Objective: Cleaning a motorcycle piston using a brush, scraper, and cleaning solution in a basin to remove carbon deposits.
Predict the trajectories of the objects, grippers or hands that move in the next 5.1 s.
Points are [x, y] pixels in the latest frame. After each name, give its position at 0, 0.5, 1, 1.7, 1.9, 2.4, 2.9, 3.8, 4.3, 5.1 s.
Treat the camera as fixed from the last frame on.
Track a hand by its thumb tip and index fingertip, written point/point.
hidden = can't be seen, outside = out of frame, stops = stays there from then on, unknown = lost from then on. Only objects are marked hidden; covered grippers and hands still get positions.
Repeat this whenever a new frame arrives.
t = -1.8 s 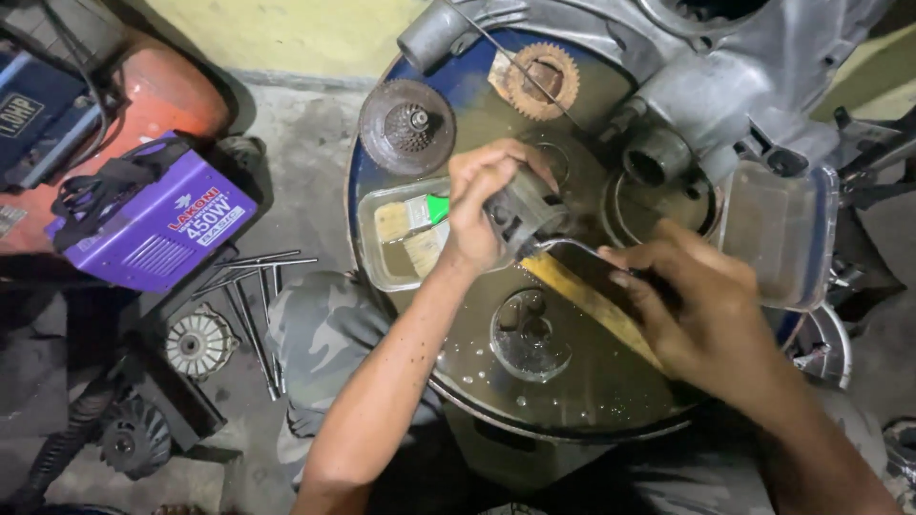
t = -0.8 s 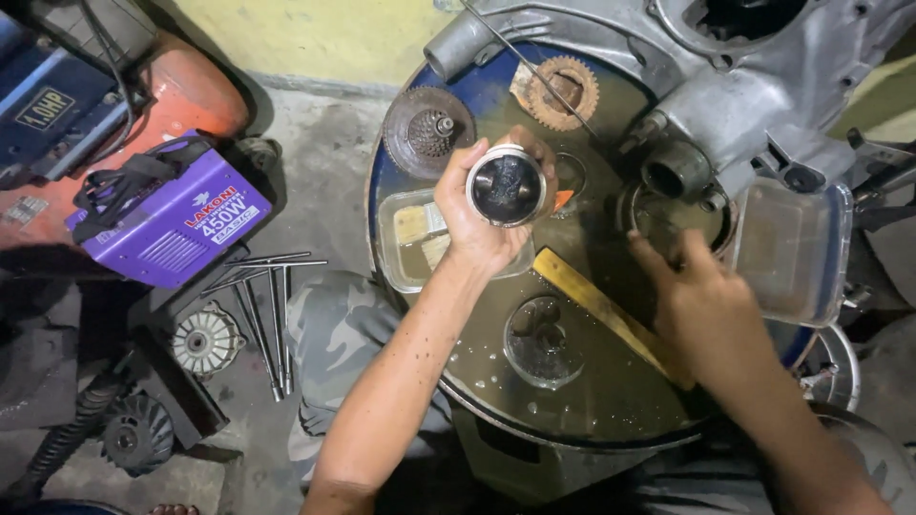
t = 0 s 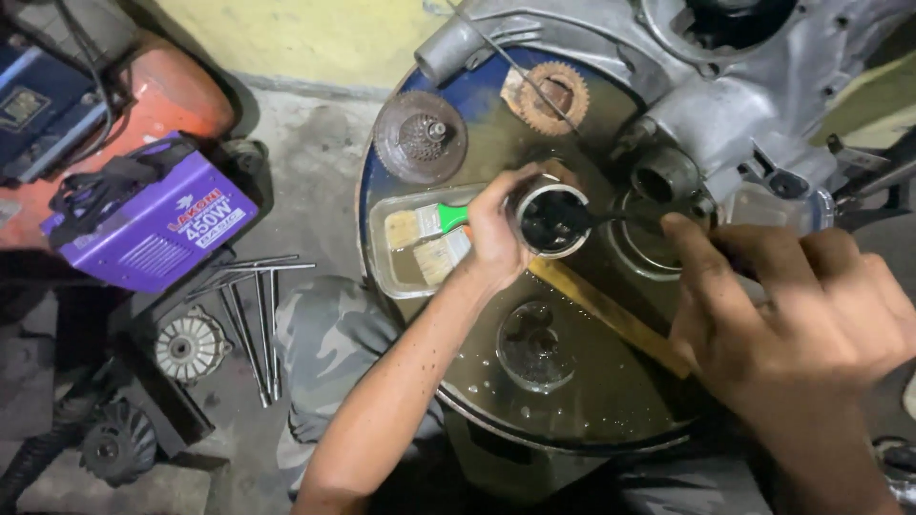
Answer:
metal piston: [550, 216] [540, 193] [442, 166] [441, 153] [437, 147] [456, 155] [488, 160] [546, 208] [558, 213] [553, 222]
thin black-handled brush: [630, 216] [754, 230] [644, 277] hidden hidden hidden hidden hidden hidden hidden
orange-handled paintbrush: [458, 246] [458, 246] [458, 246] [484, 245] [492, 247] [551, 236] [625, 241] [708, 267] [693, 241] [700, 272]
left hand: [530, 166]/[570, 190] [518, 162]/[547, 170] [407, 130]/[455, 137] [405, 116]/[442, 120] [398, 111]/[433, 114] [419, 118]/[451, 125] [454, 141]/[486, 129] [543, 161]/[569, 181] [561, 175]/[573, 187] [552, 177]/[571, 187]
right hand: [700, 260]/[667, 216] [782, 241]/[780, 234] [653, 296]/[647, 272] [521, 235]/[511, 202] [535, 246]/[527, 225] [574, 205]/[573, 206] [639, 222]/[642, 212] [731, 276]/[763, 276] [688, 232]/[729, 247] [679, 289]/[745, 300]

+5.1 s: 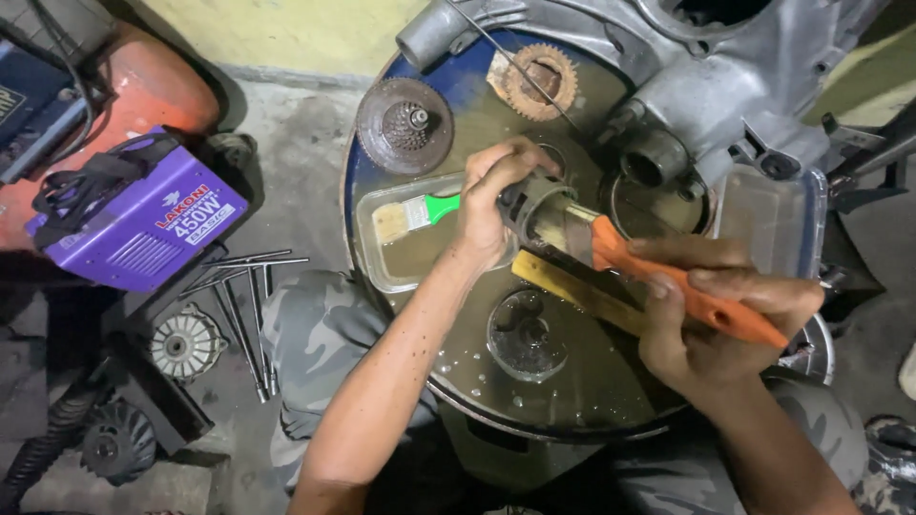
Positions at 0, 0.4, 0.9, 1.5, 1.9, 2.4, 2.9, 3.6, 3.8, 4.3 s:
metal piston: [535, 209] [520, 200] [521, 199] [526, 206] [533, 211] [530, 212] [540, 204] [562, 227] [572, 236] [540, 214]
orange-handled paintbrush: [637, 262] [744, 270] [633, 223] [648, 285] [636, 286] [641, 213] [730, 266] [639, 269] [646, 264] [666, 213]
left hand: [533, 162]/[554, 173] [505, 150]/[544, 166] [505, 156]/[537, 168] [515, 158]/[547, 172] [521, 166]/[553, 179] [519, 164]/[555, 179] [521, 154]/[552, 172] [559, 178]/[574, 192] [569, 187]/[586, 207] [529, 164]/[558, 184]
right hand: [658, 276]/[722, 286] [760, 301]/[782, 256] [657, 198]/[682, 194] [697, 302]/[762, 326] [666, 299]/[729, 320] [668, 207]/[681, 203] [815, 291]/[762, 280] [655, 275]/[711, 269] [658, 259]/[711, 248] [691, 197]/[723, 187]

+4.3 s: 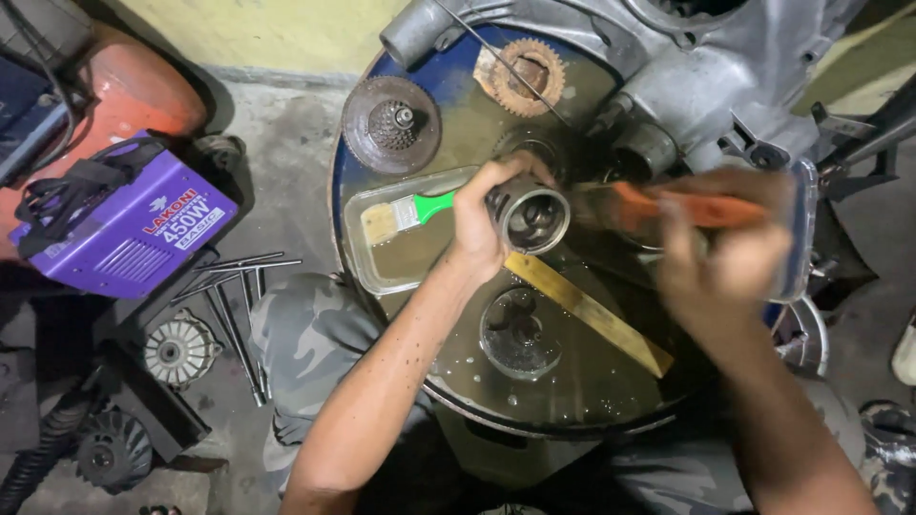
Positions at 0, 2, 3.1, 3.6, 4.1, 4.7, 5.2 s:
orange-handled paintbrush: [655, 209] [747, 249] [635, 246] [612, 242] [639, 261] [634, 253] [629, 246]
left hand: [517, 163]/[546, 183] [504, 164]/[540, 177] [504, 162]/[536, 172] [518, 173]/[541, 180] [521, 167]/[548, 177] [513, 163]/[540, 171] [533, 176]/[555, 186]
right hand: [680, 193]/[711, 182] [830, 267]/[803, 264] [695, 240]/[753, 258] [654, 220]/[690, 253] [684, 243]/[723, 261] [689, 254]/[740, 266] [673, 218]/[722, 226]

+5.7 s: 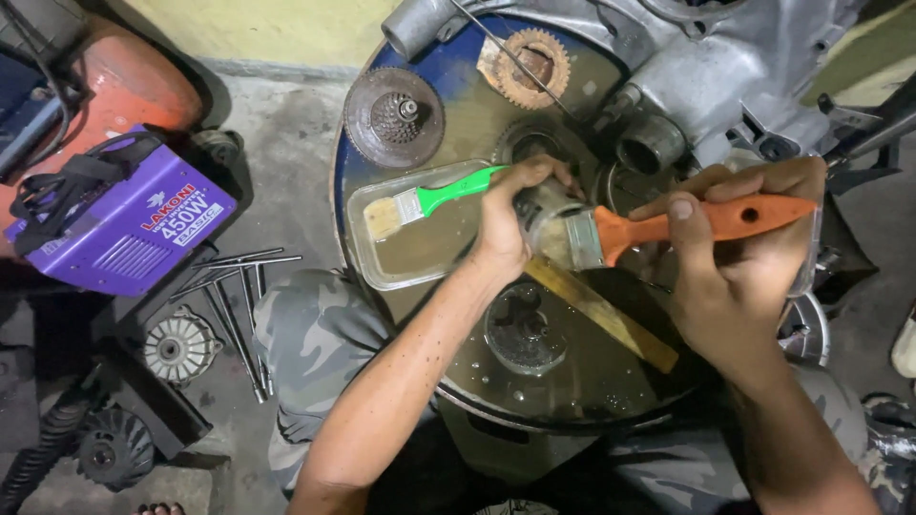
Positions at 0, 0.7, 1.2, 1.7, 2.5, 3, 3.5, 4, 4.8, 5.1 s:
metal piston: [548, 215] [524, 199] [519, 195] [525, 196] [518, 205] [525, 208] [521, 193] [494, 168] [457, 152] [481, 167]
orange-handled paintbrush: [641, 230] [654, 203] [708, 209] [644, 256] [627, 269] [607, 269] [748, 217] [563, 267] [476, 226] [497, 219]
left hand: [545, 170]/[565, 180] [506, 148]/[535, 161] [497, 145]/[532, 158] [503, 148]/[535, 161] [498, 156]/[534, 170] [512, 161]/[543, 170] [497, 145]/[534, 164] [473, 123]/[496, 158] [430, 108]/[461, 126] [452, 122]/[474, 134]
right hand: [689, 190]/[745, 193] [670, 183]/[703, 182] [778, 190]/[813, 190] [772, 280]/[717, 257] [736, 290]/[676, 264] [702, 247]/[727, 261] [869, 204]/[825, 205] [576, 220]/[583, 216] [542, 211]/[533, 197] [601, 250]/[613, 240]

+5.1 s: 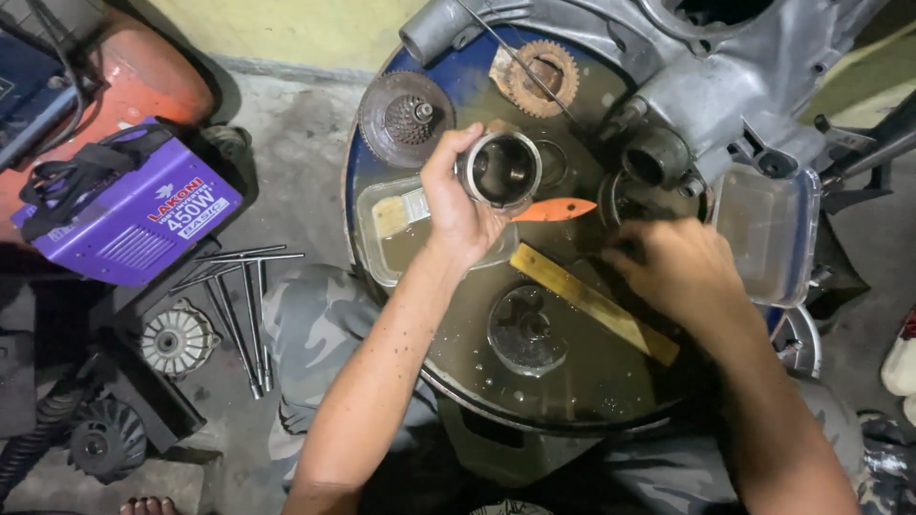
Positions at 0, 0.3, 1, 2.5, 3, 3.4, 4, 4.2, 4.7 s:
metal piston: [499, 169] [513, 178] [551, 194] [560, 208] [571, 219] [565, 224] [571, 230] stops
thin black-handled brush: hidden [613, 265] [657, 239] [649, 229] [661, 248] [655, 250] [646, 266] [644, 282] [635, 281]
left hand: [474, 124]/[494, 137] [493, 130]/[509, 141] [538, 148]/[559, 165] [551, 155]/[571, 170] [559, 165]/[580, 181] [554, 170]/[575, 185] [562, 172]/[587, 189] [561, 176]/[583, 194] [565, 181]/[585, 197]
right hand: [609, 256]/[620, 247] [610, 276]/[631, 270] [675, 246]/[687, 244] [642, 212]/[642, 223] [646, 234]/[651, 243] [645, 242]/[646, 248] [630, 252]/[636, 257] [614, 272]/[618, 274] [613, 282]/[615, 287]

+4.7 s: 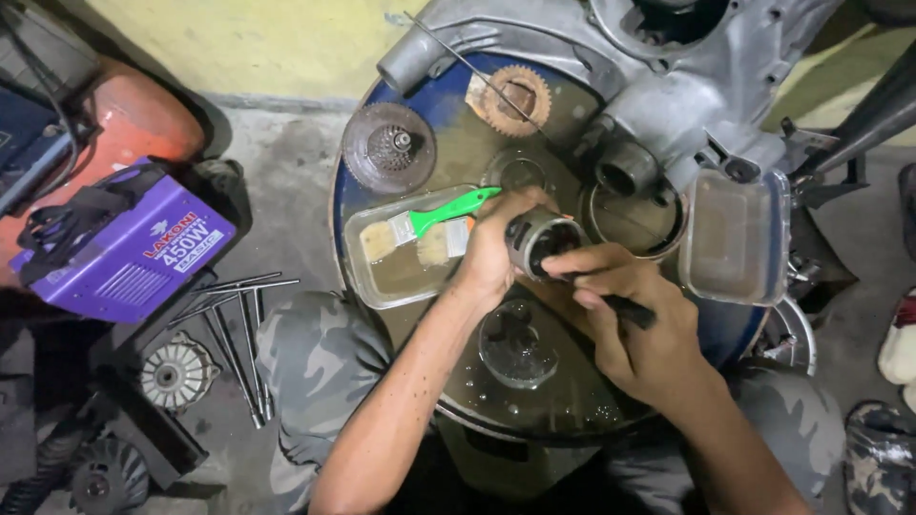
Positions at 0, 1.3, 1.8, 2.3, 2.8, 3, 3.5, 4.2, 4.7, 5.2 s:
metal piston: [545, 243] [539, 240] [564, 260] [560, 254] [555, 249] [552, 245] [549, 241] [554, 264] stops
thin black-handled brush: [598, 290] [579, 296] [615, 299] [651, 255] [630, 285] [607, 291] [621, 259] [664, 247] [647, 264] [648, 258]
left hand: [538, 196]/[559, 209] [530, 188]/[556, 205] [564, 207]/[580, 238] [556, 208]/[561, 236] [541, 201]/[562, 225] [536, 196]/[557, 213] [536, 203]/[554, 217] [559, 215]/[568, 242] [554, 218]/[562, 234] [558, 220]/[571, 225]
right hand: [576, 293]/[581, 298] [562, 307]/[570, 294] [596, 327]/[592, 300] [627, 267]/[628, 251] [627, 269]/[627, 272] [587, 274]/[586, 270] [598, 242]/[606, 239] [620, 249]/[616, 257] [604, 268]/[613, 285] [614, 259]/[623, 266]

